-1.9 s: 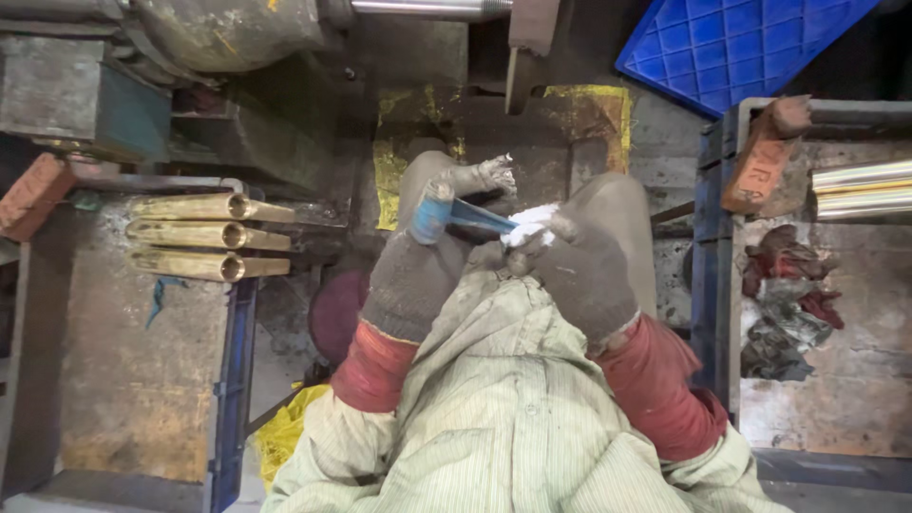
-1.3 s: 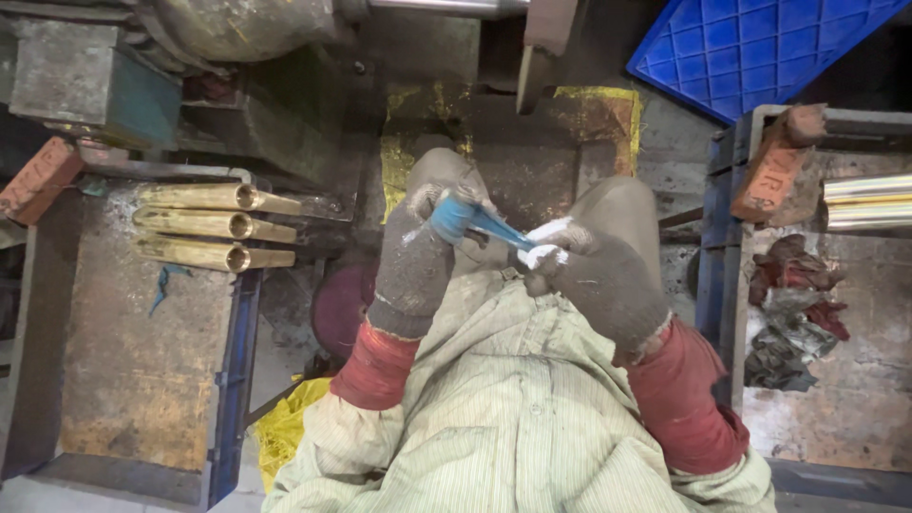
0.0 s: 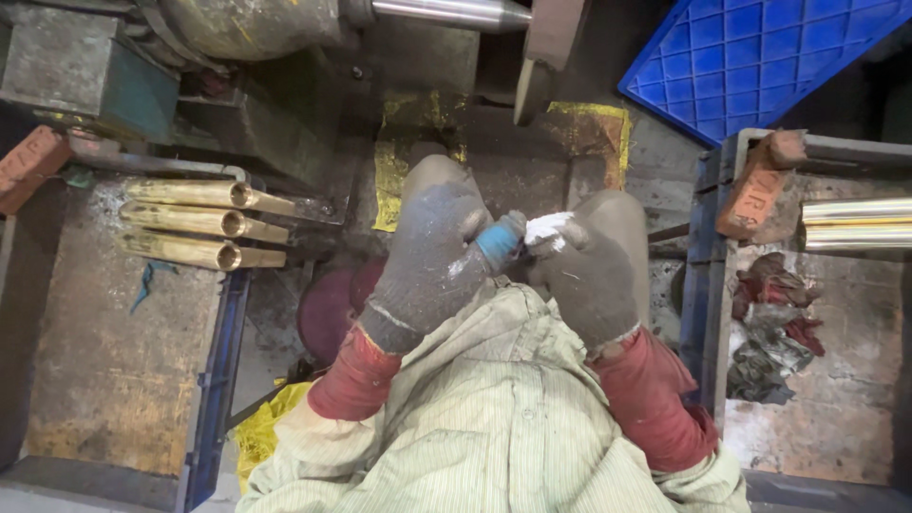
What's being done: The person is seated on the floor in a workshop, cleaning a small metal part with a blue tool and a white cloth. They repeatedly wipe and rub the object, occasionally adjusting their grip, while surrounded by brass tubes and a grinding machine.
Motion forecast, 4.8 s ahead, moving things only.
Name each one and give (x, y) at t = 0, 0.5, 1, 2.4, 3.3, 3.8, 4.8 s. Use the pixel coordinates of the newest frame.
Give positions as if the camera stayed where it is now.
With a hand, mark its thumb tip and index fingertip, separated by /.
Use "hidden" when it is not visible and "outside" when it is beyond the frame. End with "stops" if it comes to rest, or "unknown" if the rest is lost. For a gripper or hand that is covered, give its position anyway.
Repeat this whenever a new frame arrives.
blue cloth strip: (499, 244) (503, 246) (491, 230) (474, 224) (506, 236) (509, 240) (522, 251)
left hand: (520, 224)/(482, 246) (520, 222)/(485, 241) (498, 211)/(496, 201) (482, 203)/(502, 201) (513, 222)/(506, 219) (525, 219)/(504, 242) (538, 238)/(501, 252)
right hand: (533, 265)/(527, 246) (549, 289)/(536, 283) (543, 296)/(530, 293) (522, 285)/(504, 273) (553, 240)/(527, 242) (561, 289)/(542, 304) (555, 242)/(530, 261)

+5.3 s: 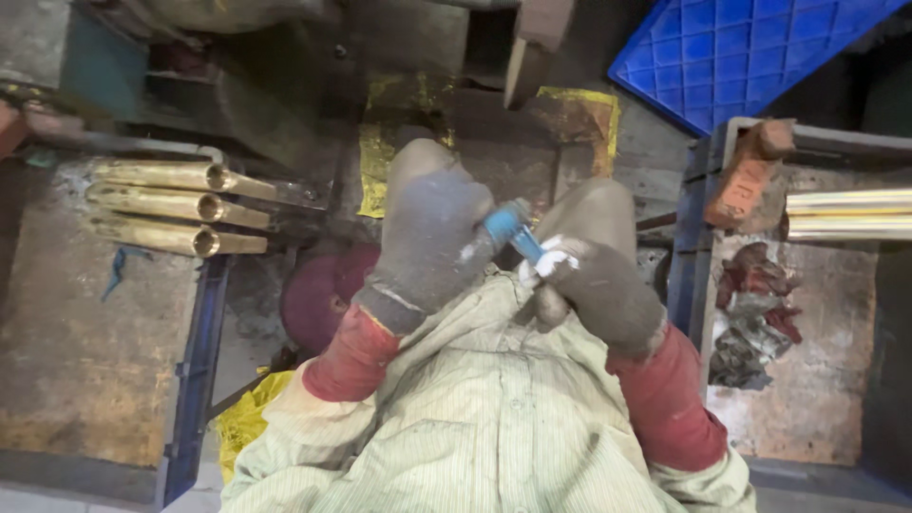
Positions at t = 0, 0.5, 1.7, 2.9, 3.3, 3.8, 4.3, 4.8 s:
blue cloth strip: (510, 229) (506, 227) (522, 277) (461, 201) (448, 196) (483, 241) (493, 276) (499, 273)
left hand: (524, 213)/(480, 231) (513, 209)/(479, 219) (544, 286)/(538, 172) (455, 180)/(453, 197) (442, 165)/(436, 178) (497, 230)/(473, 201) (500, 270)/(494, 223) (524, 266)/(533, 201)
right hand: (548, 278)/(532, 278) (554, 269)/(537, 271) (534, 248)/(519, 236) (505, 285)/(494, 279) (520, 285)/(513, 280) (518, 279)/(514, 270) (518, 277)/(506, 264) (515, 252)/(496, 258)

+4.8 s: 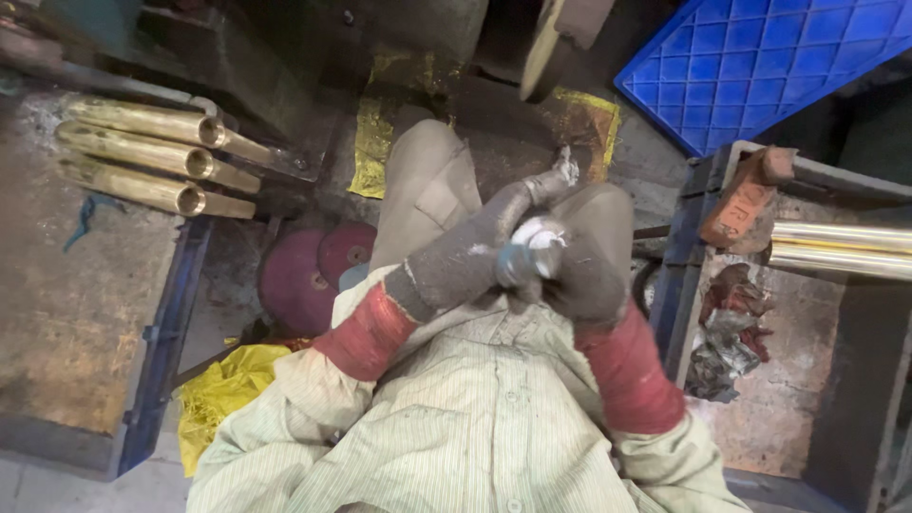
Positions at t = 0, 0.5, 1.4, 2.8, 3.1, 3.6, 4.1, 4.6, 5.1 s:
blue cloth strip: (516, 264) (492, 203) hidden hidden hidden hidden hidden hidden hidden
thin metal blade: hidden hidden hidden hidden hidden hidden outside outside (503, 225)
left hand: (550, 259)/(557, 195) (505, 183)/(547, 194) (440, 150)/(512, 163) (463, 149)/(507, 166) (456, 151)/(500, 166) (432, 145)/(480, 151) (433, 111)/(483, 115) (468, 61)/(534, 70) (463, 132)/(534, 147)
right hand: (533, 245)/(511, 248) (504, 259)/(493, 246) (565, 234)/(552, 215) outside outside outside outside (833, 41)/(817, 30) (540, 262)/(525, 252)

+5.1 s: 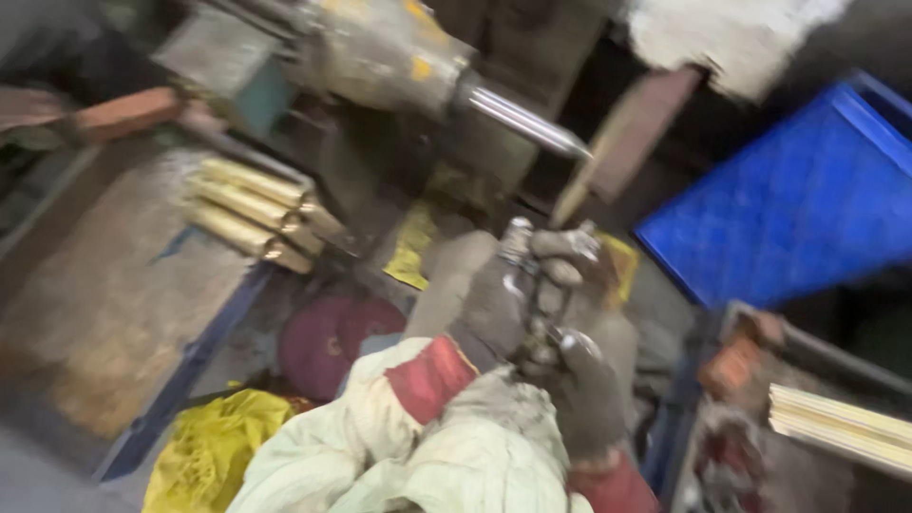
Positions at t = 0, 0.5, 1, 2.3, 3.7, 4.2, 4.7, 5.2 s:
thin metal blade: (536, 306) (568, 329) (534, 309) stops
left hand: (522, 224)/(578, 246) (541, 248)/(582, 278) (496, 217)/(576, 234) (527, 237)/(595, 283) (528, 241)/(591, 291) (522, 245)/(547, 287) (531, 251)/(566, 297) (525, 252)/(552, 292)
right hand: (565, 345)/(552, 334) (562, 359)/(564, 345) (539, 372)/(529, 349) (525, 347)/(534, 334) (526, 343)/(542, 335) stops

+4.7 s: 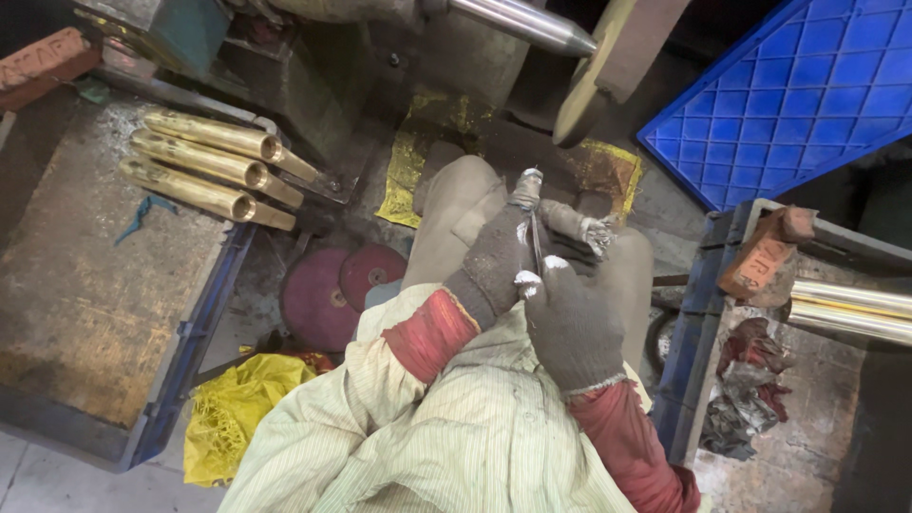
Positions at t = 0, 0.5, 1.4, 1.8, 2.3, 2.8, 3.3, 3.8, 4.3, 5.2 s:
left hand: (529, 182)/(570, 231) (523, 184)/(555, 226) (517, 177)/(542, 218) (517, 176)/(568, 227) (504, 174)/(548, 214) (510, 173)/(547, 214) (515, 176)/(559, 218) (524, 193)/(557, 222) (531, 179)/(574, 215) (518, 177)/(577, 223)
right hand: (526, 286)/(540, 281) (528, 280)/(541, 274) (525, 282)/(540, 275) (527, 279)/(540, 266) (521, 281)/(532, 276) (528, 280)/(539, 269) (527, 284)/(533, 277) (526, 282)/(534, 277) (527, 282)/(533, 265) (527, 273)/(540, 260)

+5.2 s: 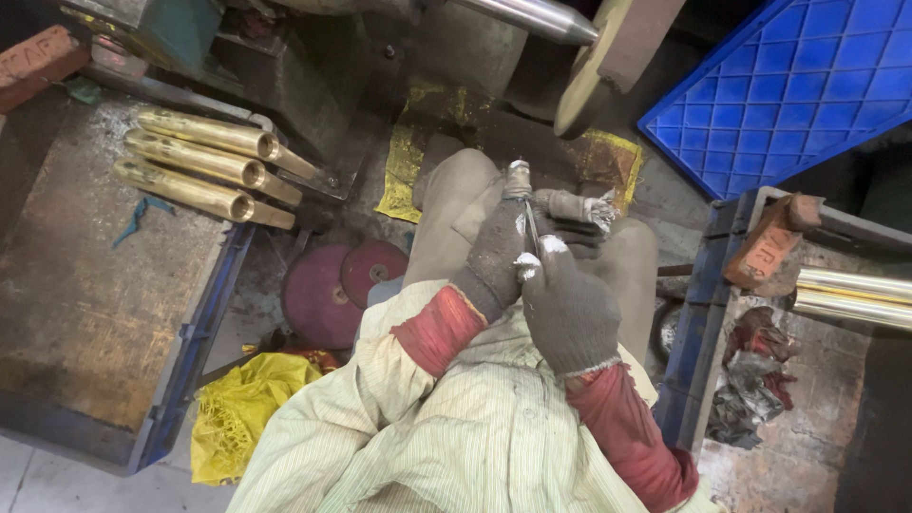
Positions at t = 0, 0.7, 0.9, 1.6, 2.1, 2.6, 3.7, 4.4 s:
thin metal blade: (532, 228) (526, 232) (537, 233) (556, 276) (532, 261) (593, 343) (552, 245) (531, 225)
left hand: (516, 171)/(577, 216) (514, 177)/(572, 209) (495, 164)/(568, 198) (466, 129)/(528, 165) (465, 117)/(534, 163) (466, 139)/(565, 161) (485, 135)/(579, 159) (547, 168)/(580, 207)
right hand: (527, 267)/(540, 254) (531, 292)/(530, 281) (547, 300)/(539, 276) (601, 322)/(559, 278) (542, 297)/(539, 266) (555, 305)/(565, 274) (563, 273)/(538, 269) (572, 303)/(529, 245)

